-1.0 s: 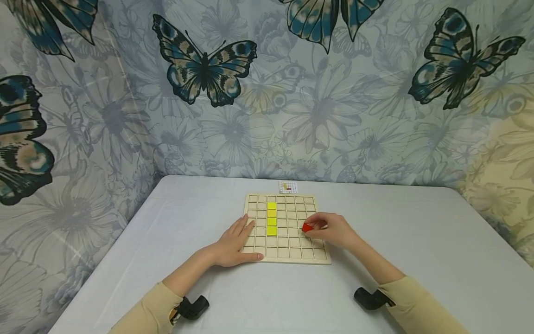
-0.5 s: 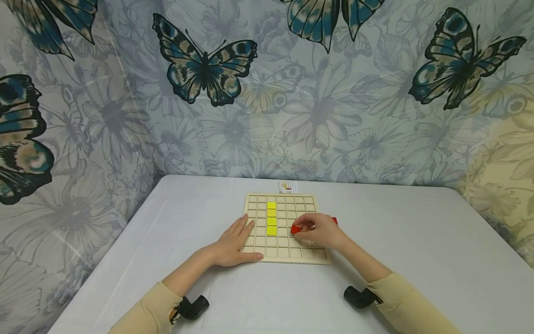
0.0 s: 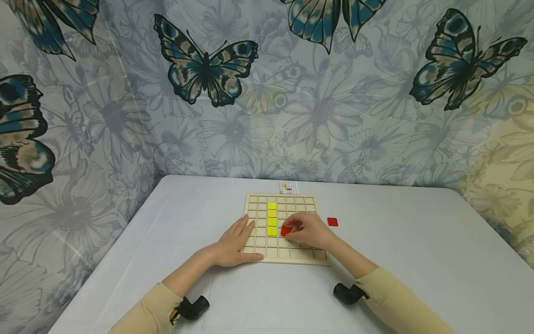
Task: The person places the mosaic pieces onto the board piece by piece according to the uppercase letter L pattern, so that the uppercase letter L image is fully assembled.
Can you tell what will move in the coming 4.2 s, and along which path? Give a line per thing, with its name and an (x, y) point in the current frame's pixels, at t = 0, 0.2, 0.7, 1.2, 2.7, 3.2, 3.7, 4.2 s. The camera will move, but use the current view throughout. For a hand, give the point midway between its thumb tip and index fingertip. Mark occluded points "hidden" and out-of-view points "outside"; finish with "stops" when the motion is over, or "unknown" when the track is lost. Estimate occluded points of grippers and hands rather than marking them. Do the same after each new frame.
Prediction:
right hand: (292, 233) (290, 234) (288, 233) (296, 230) (338, 222) stops

